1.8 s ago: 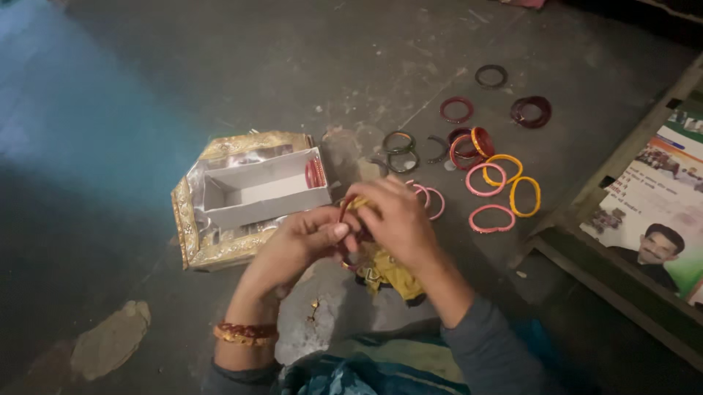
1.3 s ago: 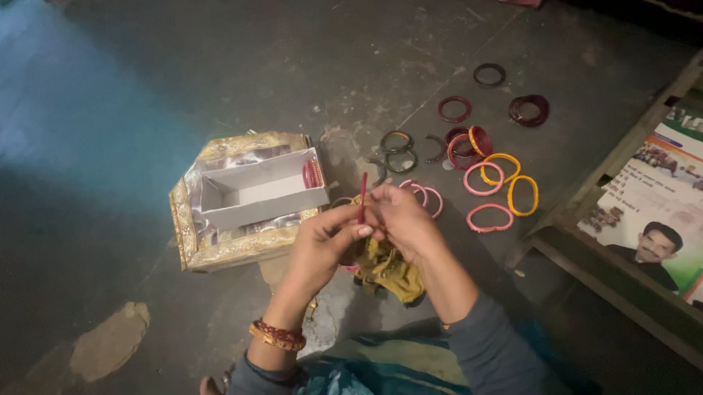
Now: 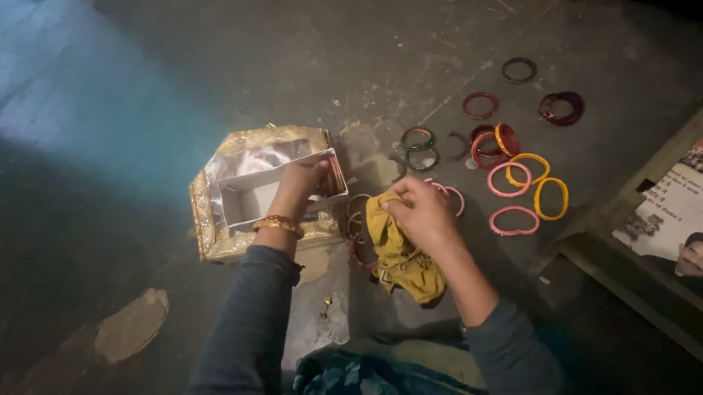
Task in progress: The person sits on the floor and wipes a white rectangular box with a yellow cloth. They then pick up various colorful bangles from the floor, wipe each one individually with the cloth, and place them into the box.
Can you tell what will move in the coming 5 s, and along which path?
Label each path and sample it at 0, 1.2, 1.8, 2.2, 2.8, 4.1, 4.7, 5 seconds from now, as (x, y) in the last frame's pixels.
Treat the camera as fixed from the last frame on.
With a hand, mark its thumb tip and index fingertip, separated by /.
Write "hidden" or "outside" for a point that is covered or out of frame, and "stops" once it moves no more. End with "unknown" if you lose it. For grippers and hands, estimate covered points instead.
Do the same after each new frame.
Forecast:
yellow cloth: (402, 255) (390, 265) (385, 256) (409, 266) (435, 262) (433, 266) (431, 223) (426, 230)
white rectangular box: (277, 192) (295, 187) (271, 183) stops
red bangle: (326, 178) (341, 180) (321, 183) (321, 189) (320, 183) stops
pair of pink and gold bangles: (358, 216) (358, 216) (358, 216) (358, 216) (358, 216) (384, 212) (383, 196) (392, 205)
left hand: (324, 163)/(328, 168) (333, 146)/(339, 167) (325, 141)/(333, 171) (333, 154)/(316, 183) (365, 190)/(363, 182) (381, 225)/(379, 221) (380, 207)/(375, 205) (382, 199)/(371, 176)
right hand: (386, 204)/(394, 195) (369, 229)/(372, 180) (348, 239)/(338, 195) (418, 240)/(420, 238) (439, 211)/(449, 205) (419, 227)/(428, 221) (454, 154)/(442, 162) (441, 159)/(439, 169)

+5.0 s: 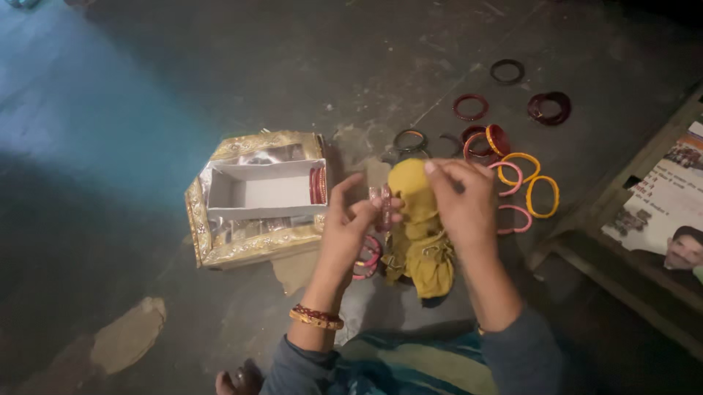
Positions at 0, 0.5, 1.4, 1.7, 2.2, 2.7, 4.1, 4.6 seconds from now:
yellow cloth: (420, 230) (423, 219) (427, 273) (415, 270) (413, 270) (399, 186) (387, 206) (428, 217)
pair of pink and gold bangles: (381, 206) (387, 200) (406, 208) (398, 207) (383, 217) (366, 216) (389, 217) (419, 249)
left hand: (375, 200)/(365, 177) (397, 213)/(369, 158) (407, 241)/(400, 179) (401, 214)/(384, 169) (395, 222)/(368, 169) (390, 211)/(364, 167) (404, 227)/(387, 204) (410, 239)/(415, 236)
right hand: (434, 160)/(432, 170) (458, 156)/(433, 156) (411, 197)/(396, 194) (420, 179)/(401, 191) (404, 193)/(389, 182) (390, 208)/(379, 192) (404, 199)/(395, 179) (440, 179)/(458, 149)

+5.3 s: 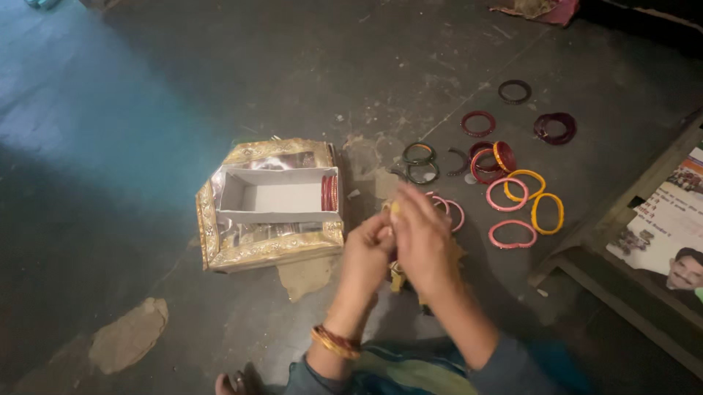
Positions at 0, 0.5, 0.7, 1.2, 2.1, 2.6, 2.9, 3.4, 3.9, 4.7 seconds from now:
yellow cloth: (400, 272) (445, 254) (446, 253) (444, 251) (426, 239) (427, 272) (431, 248) (429, 250) (427, 241) (420, 272)
pair of pink and gold bangles: (390, 225) (366, 212) (377, 222) (368, 213) (370, 213) (394, 226) (400, 227) (395, 224) (378, 227) (387, 238)
left hand: (400, 229)/(407, 222) (387, 230)/(383, 198) (393, 244)/(394, 227) (391, 239)/(385, 212) (386, 221)/(391, 220) (407, 249)/(410, 243) (408, 251)/(414, 247) (380, 227)/(405, 224) (373, 213)/(396, 218) (394, 254)/(396, 267)
right hand: (398, 215)/(398, 192) (389, 231)/(377, 199) (391, 218)/(378, 203) (388, 231)/(376, 202) (430, 193)/(433, 178) (408, 200)/(404, 195) (440, 186)/(434, 181) (442, 186)/(434, 184) (450, 183)/(434, 184) (408, 241)/(397, 188)

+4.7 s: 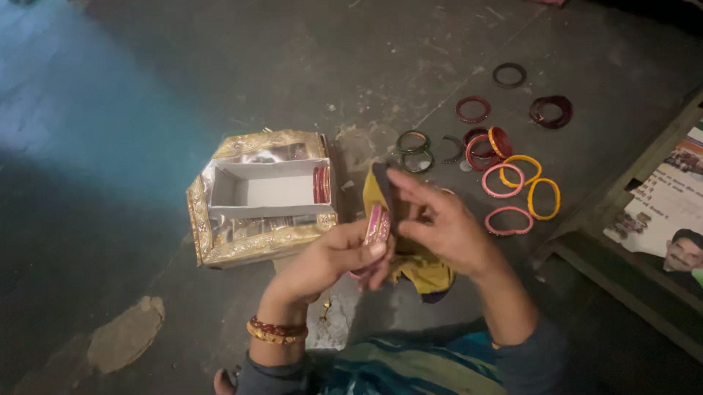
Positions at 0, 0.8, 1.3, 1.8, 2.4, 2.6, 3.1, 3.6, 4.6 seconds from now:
yellow cloth: (415, 261) (403, 267) (408, 257) (403, 261) (407, 259) (409, 254) (412, 255) (404, 247) (403, 264)
pair of pink and gold bangles: (378, 228) (377, 213) (396, 206) (381, 207) (399, 208) (396, 210) (396, 202) (356, 195) (361, 175)
left hand: (385, 244)/(388, 257) (386, 195)/(389, 201) (394, 203)/(381, 188) (395, 199)/(378, 188) (388, 192)/(393, 200) (387, 199)/(391, 202) (395, 204)/(389, 209) (358, 187)/(359, 190) (362, 189)/(361, 166)
right hand: (402, 231)/(389, 176) (410, 204)/(394, 178) (406, 202)/(410, 181) (401, 201)/(402, 176) (414, 204)/(409, 182) (409, 201)/(409, 178) (418, 198)/(414, 183) (388, 212)/(379, 201) (384, 237)/(370, 226)

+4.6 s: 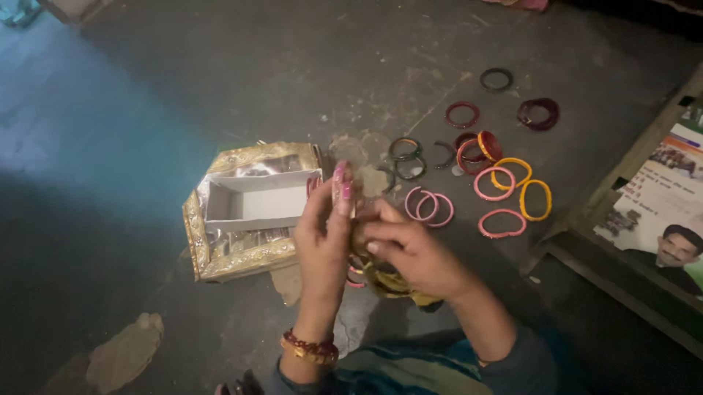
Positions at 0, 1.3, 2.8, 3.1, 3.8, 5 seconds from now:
yellow cloth: (390, 274) (379, 267) (412, 267) (404, 263) (398, 254) (378, 280)
pair of pink and gold bangles: (343, 189) (324, 204) (356, 246) (341, 219) (360, 230) (300, 240)
left hand: (344, 203)/(343, 180) (316, 194)/(330, 190) (326, 212)/(381, 227) (322, 216)/(335, 200) (387, 218)/(364, 176) (304, 172)/(332, 190)
right hand: (370, 248)/(355, 238) (365, 250)/(340, 237) (381, 215)/(372, 219) (392, 208)/(378, 206) (402, 199)/(385, 191) (361, 233)/(339, 213)

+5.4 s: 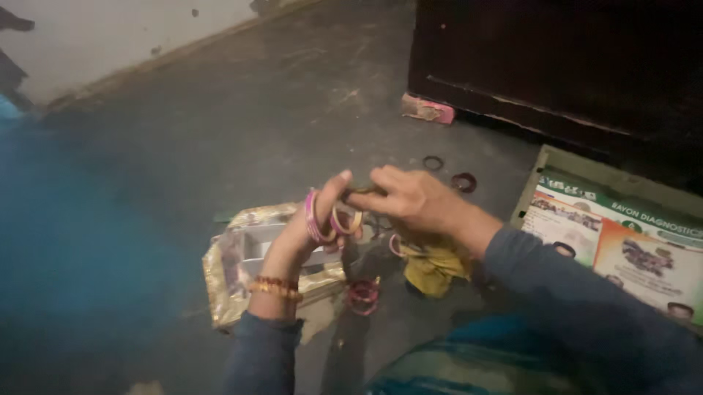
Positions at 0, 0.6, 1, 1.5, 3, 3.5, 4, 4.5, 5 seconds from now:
yellow cloth: (431, 261) (371, 250) (404, 255) (379, 259) (410, 263) (424, 282) (434, 282) (439, 272) (433, 277)
pair of pink and gold bangles: (331, 217) (311, 185) (288, 171) (326, 156) (374, 238) (400, 265) (402, 269) (414, 259) (408, 247)
left hand: (344, 173)/(361, 209) (314, 140)/(340, 173) (287, 128)/(316, 155) (330, 138)/(336, 153) (369, 200)/(397, 216) (402, 234)/(417, 241) (407, 238)/(421, 249) (422, 226)/(434, 236) (413, 218)/(421, 223)
right hand: (383, 204)/(353, 197) (354, 177)/(332, 171) (336, 184)/(320, 174) (360, 183)/(339, 177) (406, 233)/(394, 220) (430, 276)/(415, 259) (430, 267)/(419, 248) (442, 253)/(431, 239) (435, 257)/(427, 248)

